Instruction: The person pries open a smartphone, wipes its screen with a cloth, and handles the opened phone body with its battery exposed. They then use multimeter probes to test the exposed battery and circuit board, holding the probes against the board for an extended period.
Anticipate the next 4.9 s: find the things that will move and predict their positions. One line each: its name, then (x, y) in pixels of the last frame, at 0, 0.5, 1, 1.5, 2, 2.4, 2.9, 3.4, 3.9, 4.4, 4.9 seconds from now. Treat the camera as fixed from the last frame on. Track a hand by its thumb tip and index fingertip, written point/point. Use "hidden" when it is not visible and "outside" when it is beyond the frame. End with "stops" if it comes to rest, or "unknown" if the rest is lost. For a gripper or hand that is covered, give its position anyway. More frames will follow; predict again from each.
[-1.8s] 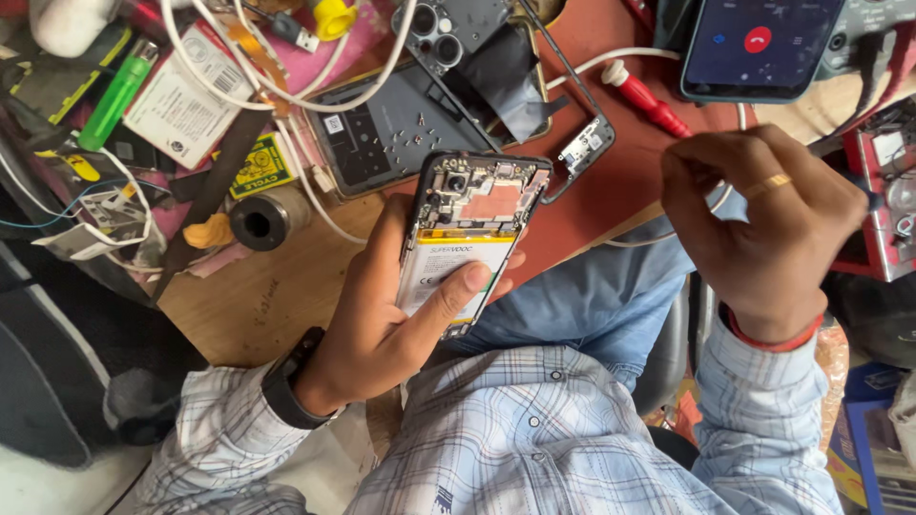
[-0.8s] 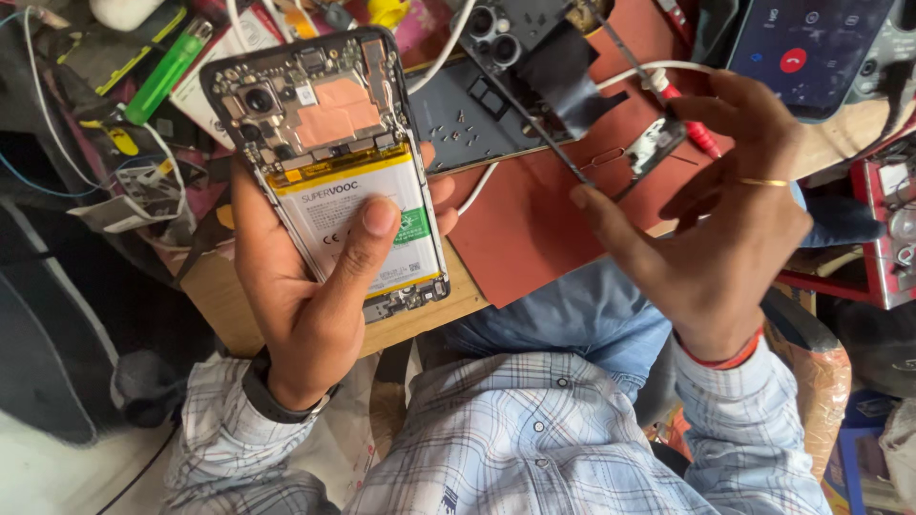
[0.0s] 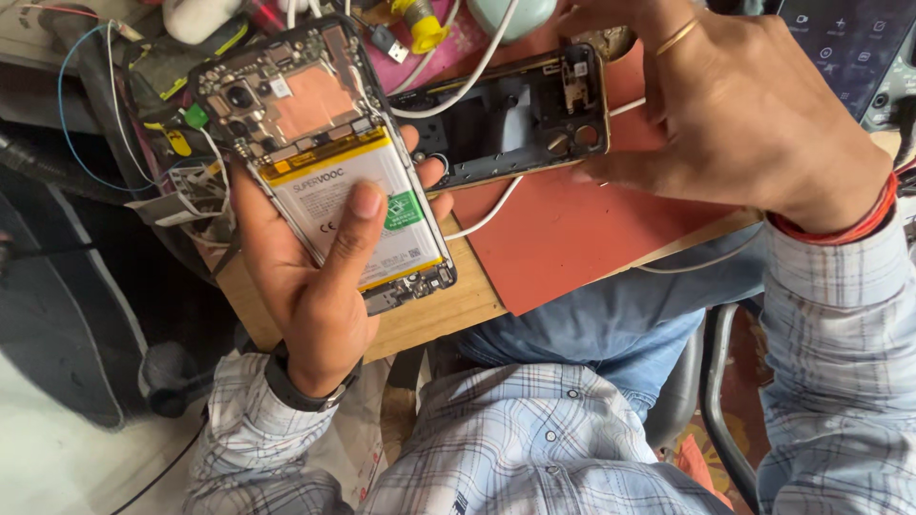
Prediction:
opened phone body with exposed battery: (329, 172) (385, 189) (446, 208) (533, 253) (543, 240) (538, 233) (537, 222) (536, 225) (534, 227) stops
black phone frame with camera lenses: (494, 122) (508, 104) (487, 121) stops
left hand: (369, 189)/(295, 115) (420, 215)/(373, 142) (466, 230)/(451, 155) (541, 277)/(550, 194) (540, 281)/(575, 170) (543, 276)/(562, 164) (549, 269)/(567, 235) (549, 281)/(576, 260) (549, 275)/(583, 246) (555, 287)/(583, 257) (549, 295)/(573, 256)
right hand: (586, 169)/outside (581, 127)/(563, 11) (526, 189)/(556, 169) (592, 259)/(602, 239) (603, 260)/(587, 240) (590, 250)/(590, 233) (604, 263)/(590, 243) (592, 270)/(604, 263) (580, 281)/(582, 267) (593, 281)/(593, 269) (596, 279)/(600, 275)

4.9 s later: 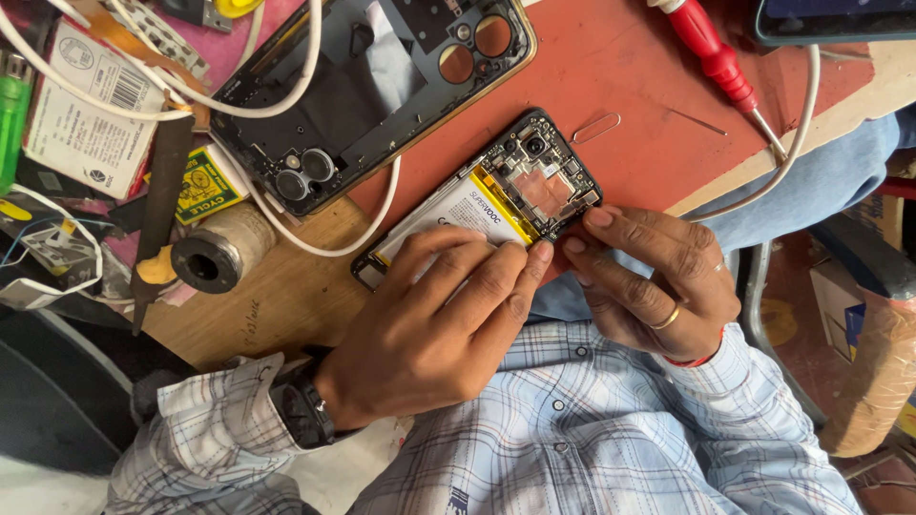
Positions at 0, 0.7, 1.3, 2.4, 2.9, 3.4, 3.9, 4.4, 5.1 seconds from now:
smartphone in teal case: (837, 17) (837, 17) outside outside stops
left hand: (514, 294)/(536, 244) (500, 274)/(536, 253) (512, 283)/(540, 261) (499, 280)/(521, 255) (492, 274)/(515, 254) (475, 280)/(497, 266) (472, 265)/(493, 251) (473, 265)/(495, 249) (455, 238)/(464, 217)
right hand: (583, 245)/(582, 248) outside unknown

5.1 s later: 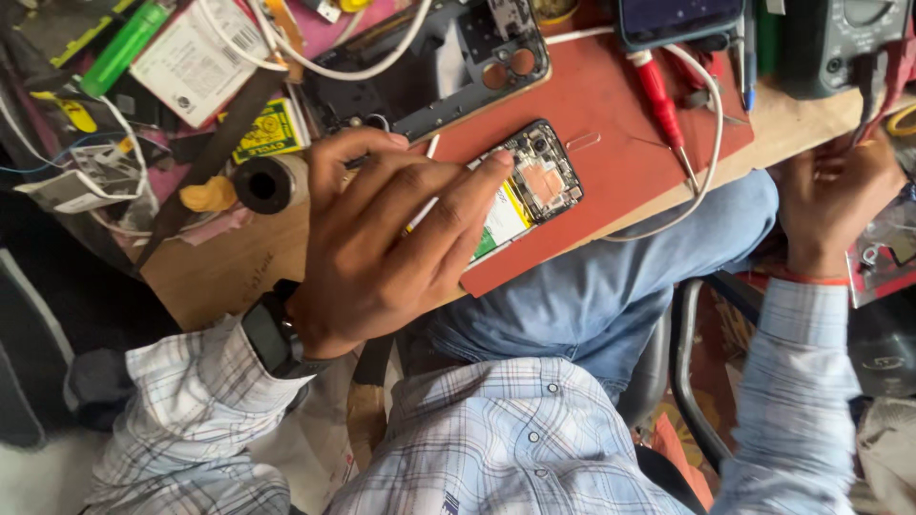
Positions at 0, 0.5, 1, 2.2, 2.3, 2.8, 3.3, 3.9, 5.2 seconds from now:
red multimeter probe: hidden hidden hidden (604, 353) (601, 342) (476, 270) (487, 287) (513, 263) (504, 265)
black multimeter probe: hidden hidden hidden (621, 362) (639, 377) (741, 354) (632, 285) (622, 299) (640, 286)
left hand: (473, 194)/(496, 156) (397, 148)/(424, 99) (431, 178)/(444, 122) (574, 400)/(572, 365) (569, 368)/(567, 335) (501, 259)/(506, 233) (509, 277)/(515, 255) (507, 292)/(508, 274) (499, 288)/(512, 263)
right hand: (798, 132)/(813, 145) (730, 257)/(742, 257) (755, 318)/(757, 329) (597, 369)/(585, 326) (639, 375)/(628, 329) (730, 358)/(739, 322) (581, 273)/(599, 248) (568, 277)/(585, 255) (585, 268)/(599, 243)

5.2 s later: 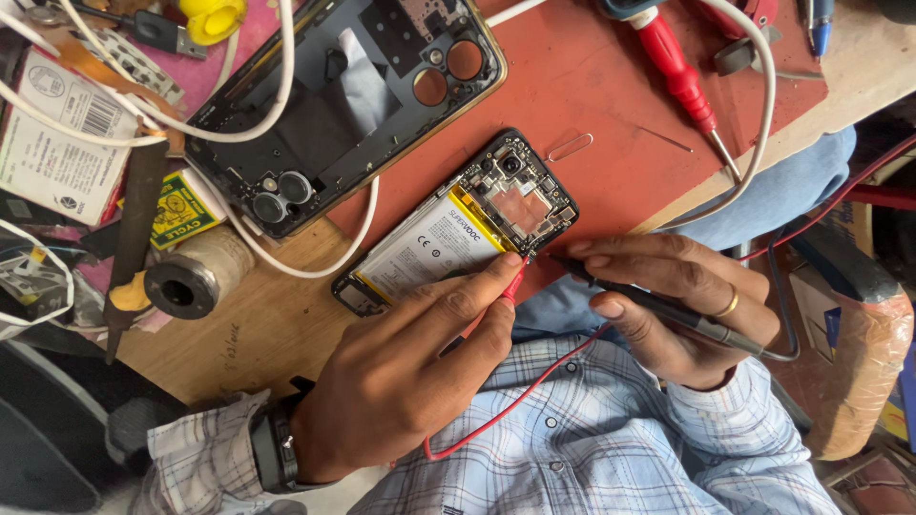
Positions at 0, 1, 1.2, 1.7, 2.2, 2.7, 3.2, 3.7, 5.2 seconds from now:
red multimeter probe: (494, 303) (493, 310) (485, 311) (462, 332) (462, 328) (464, 325) (469, 328) (483, 323) (461, 334)
black multimeter probe: (666, 308) (648, 298) (644, 294) (632, 287) (632, 285) outside outside (663, 318) (636, 300)
left hand: (491, 330)/(502, 301) (486, 332)/(504, 302) (485, 322)/(503, 294) (484, 313)/(495, 290) (482, 309)/(494, 292) (480, 309)/(488, 290) (490, 309)/(496, 291) (491, 325)/(502, 298) (483, 314)/(494, 293)
right hand: (595, 288)/(612, 253) (580, 285)/(585, 254) (575, 286)/(578, 259) (576, 287)/(572, 260) (574, 288)/(569, 261) outside outside (625, 335)/(603, 262) (589, 302)/(577, 261)

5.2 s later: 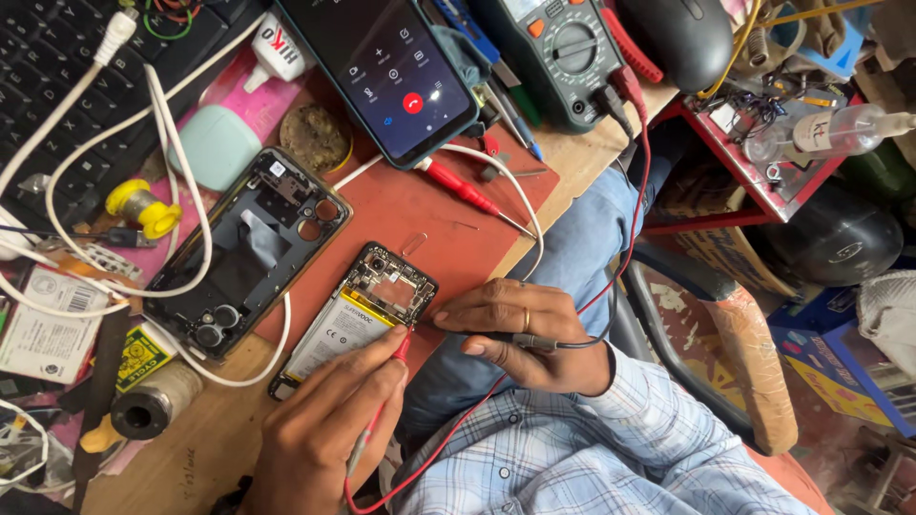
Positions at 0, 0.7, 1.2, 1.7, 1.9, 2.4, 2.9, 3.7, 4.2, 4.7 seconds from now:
left hand: (395, 381)/(395, 360) (394, 383)/(397, 361) (393, 382)/(396, 359) (395, 379)/(399, 359) (392, 381)/(397, 360) (397, 378)/(396, 359) (396, 379)/(399, 358) (397, 379)/(391, 351) (397, 378)/(398, 344) (397, 377)/(400, 343)

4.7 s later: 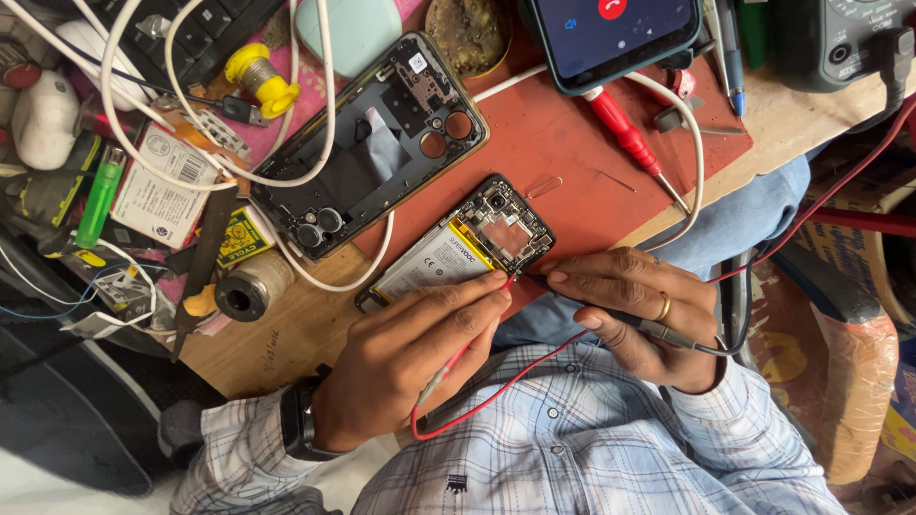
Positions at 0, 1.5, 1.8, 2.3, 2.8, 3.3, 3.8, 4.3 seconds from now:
red multimeter probe: (464, 343) (455, 342) (455, 342) (457, 343) (459, 348) (455, 353) (450, 356) (455, 346)
black multimeter probe: (620, 313) (608, 312) (607, 312) (610, 311) (625, 310) (609, 322) (600, 319) (616, 322)

